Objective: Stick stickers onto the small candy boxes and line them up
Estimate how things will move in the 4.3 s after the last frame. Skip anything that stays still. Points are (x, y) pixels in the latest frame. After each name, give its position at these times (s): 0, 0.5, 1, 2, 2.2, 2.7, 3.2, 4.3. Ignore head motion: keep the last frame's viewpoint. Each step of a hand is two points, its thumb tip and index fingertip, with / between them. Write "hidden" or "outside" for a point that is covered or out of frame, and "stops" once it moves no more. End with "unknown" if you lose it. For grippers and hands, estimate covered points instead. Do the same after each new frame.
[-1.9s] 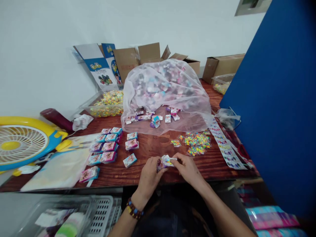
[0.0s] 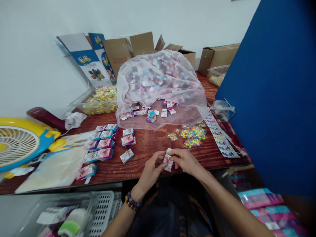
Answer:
small purple candy box: (168, 162) (168, 160) (169, 164) (171, 169) (171, 169) (171, 168) (169, 167) (152, 159)
left hand: (167, 163)/(168, 154) (168, 161)/(165, 154) (170, 165)/(168, 157) (171, 169)/(168, 161) (170, 169)/(166, 161) (171, 169)/(169, 158) (169, 167)/(168, 158) (153, 161)/(149, 152)
right hand: (171, 158)/(166, 159) (176, 154)/(174, 152) (173, 157)/(170, 159) (173, 159)/(170, 162) (174, 160)/(168, 162) (173, 161)/(167, 158) (173, 161)/(168, 157) (161, 161)/(158, 161)

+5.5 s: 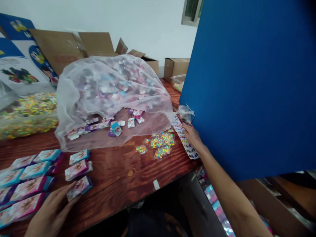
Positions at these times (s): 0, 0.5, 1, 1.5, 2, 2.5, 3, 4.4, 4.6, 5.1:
colorful sticker sheet: hidden (185, 133) (182, 142) (138, 181) (135, 184) (136, 179) (132, 181) (128, 177) (134, 172) (141, 175)
small packet of colorful candy: (142, 150) (142, 150) (142, 150) (142, 150) (142, 150) (142, 150) (143, 150) (131, 176) (134, 176) (137, 178)
right hand: (184, 130)/(180, 127) (181, 132)/(179, 128) (187, 126)/(186, 130) (146, 160)/(144, 162) (138, 169)/(139, 172) (138, 177)/(138, 173) (146, 153)/(145, 150) (137, 173)/(136, 168) (134, 174)/(135, 177) (141, 175)/(141, 181)

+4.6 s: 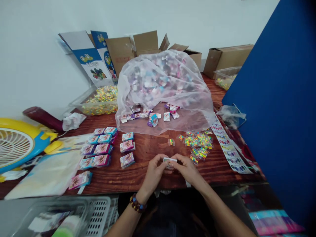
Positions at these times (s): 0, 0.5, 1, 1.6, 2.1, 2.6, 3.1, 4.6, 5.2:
small blue candy box: (154, 119) (153, 119) (166, 129) (166, 161) (164, 164) (166, 168) (168, 170) (164, 180) (166, 185)
colorful sticker sheet: (170, 161) (175, 166) (176, 165) (180, 161) (172, 158) hidden hidden hidden hidden
small packet of colorful candy: (169, 164) (171, 166) (172, 166) (176, 162) (168, 158) hidden hidden hidden hidden
left hand: (170, 161)/(170, 161) (154, 123)/(153, 119) (170, 133)/(166, 130) (165, 169)/(164, 158) (164, 171)/(163, 161) (164, 175)/(167, 163) (166, 177)/(169, 163) (163, 183)/(163, 171) (164, 186)/(160, 176)
right hand: (170, 162)/(170, 165) (175, 166)/(175, 171) (175, 166)/(174, 170) (180, 163)/(178, 164) (172, 158)/(172, 161) (171, 165)/(169, 168) (171, 167)/(170, 165) (166, 175)/(165, 173) (167, 176)/(165, 174)

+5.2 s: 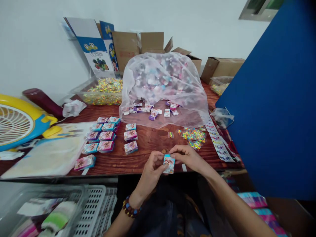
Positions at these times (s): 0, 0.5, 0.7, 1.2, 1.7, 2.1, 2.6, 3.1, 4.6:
small blue candy box: (169, 165) (169, 165) (168, 166) (168, 165) (168, 161) (169, 161) (166, 158) (168, 163) (164, 158)
left hand: (168, 164)/(164, 158) (169, 165)/(166, 159) (169, 166)/(165, 160) (169, 164)/(169, 156) (169, 160)/(168, 153) (170, 160)/(170, 153) (170, 161)/(167, 148) (170, 168)/(172, 150) (170, 161)/(169, 152)
right hand: (170, 157)/(169, 156) (173, 156)/(169, 158) (172, 157)/(168, 159) (173, 159)/(167, 154) (172, 156)/(169, 153) (174, 155)/(170, 155) (173, 155)/(169, 154) (172, 162)/(172, 162) (172, 159)/(170, 156)

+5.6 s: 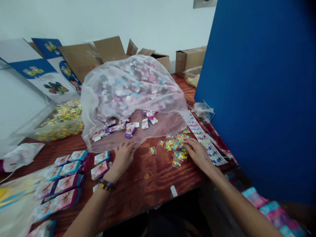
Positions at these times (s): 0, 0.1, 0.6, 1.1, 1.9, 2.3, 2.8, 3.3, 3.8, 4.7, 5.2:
small purple candy box: (130, 131) (130, 131) (130, 127) (141, 148) (135, 172) (135, 172) (135, 172) (135, 172) (135, 172) (135, 172) (138, 171)
colorful sticker sheet: hidden hidden hidden (202, 131) (191, 151) (161, 173) (163, 179) (163, 184) (161, 185) (157, 181) (160, 169)
small packet of colorful candy: hidden hidden hidden hidden hidden hidden hidden (182, 157) (182, 157) (157, 187) (156, 173)
left hand: (133, 148)/(136, 144) (135, 148)/(138, 145) (134, 131)/(127, 127) (146, 149)/(140, 140) (167, 165)/(159, 146) (154, 166)/(156, 164) (161, 180)/(162, 177) (158, 185)/(162, 180) (160, 185)/(158, 183) (157, 181)/(156, 179) (141, 176)/(135, 165)
right hand: (186, 144)/(182, 144) (181, 143)/(177, 142) (184, 145)/(180, 144) (198, 132)/(194, 126) (196, 126)/(198, 132) (167, 179)/(164, 178) (165, 166)/(165, 170) (163, 181)/(164, 184) (187, 159)/(186, 158) (167, 182)/(163, 180) (160, 167)/(163, 169)

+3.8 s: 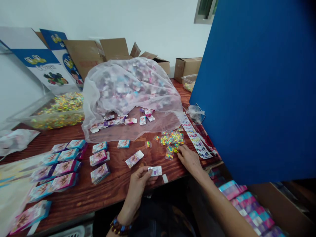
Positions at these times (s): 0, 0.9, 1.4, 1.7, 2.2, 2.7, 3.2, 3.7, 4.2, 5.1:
small purple candy box: (134, 159) (134, 159) (135, 159) (136, 161) (140, 162) (143, 163) (144, 163) (146, 169) (148, 169) (147, 179)
colorful sticker sheet: (155, 171) (152, 166) (155, 158) (145, 150) (147, 157) (151, 159) hidden hidden hidden hidden
small packet of colorful candy: (175, 149) (153, 168) (153, 159) (143, 152) (145, 159) (148, 160) hidden hidden hidden hidden
left hand: (154, 170)/(153, 170) (153, 166)/(152, 166) (137, 164)/(133, 154) (138, 166)/(133, 158) (142, 168)/(140, 157) (144, 169)/(143, 158) (144, 168)/(142, 158) (144, 172)/(145, 165) (146, 173)/(146, 162) (147, 178)/(147, 170)
right hand: (180, 153)/(179, 152) (161, 168)/(157, 167) (155, 156)/(158, 158) (146, 151)/(147, 153) (147, 157)/(147, 157) (153, 158)/(150, 159) (148, 161)/(147, 164) (151, 162)/(149, 163) (150, 166)/(145, 166) (151, 169)/(147, 163)

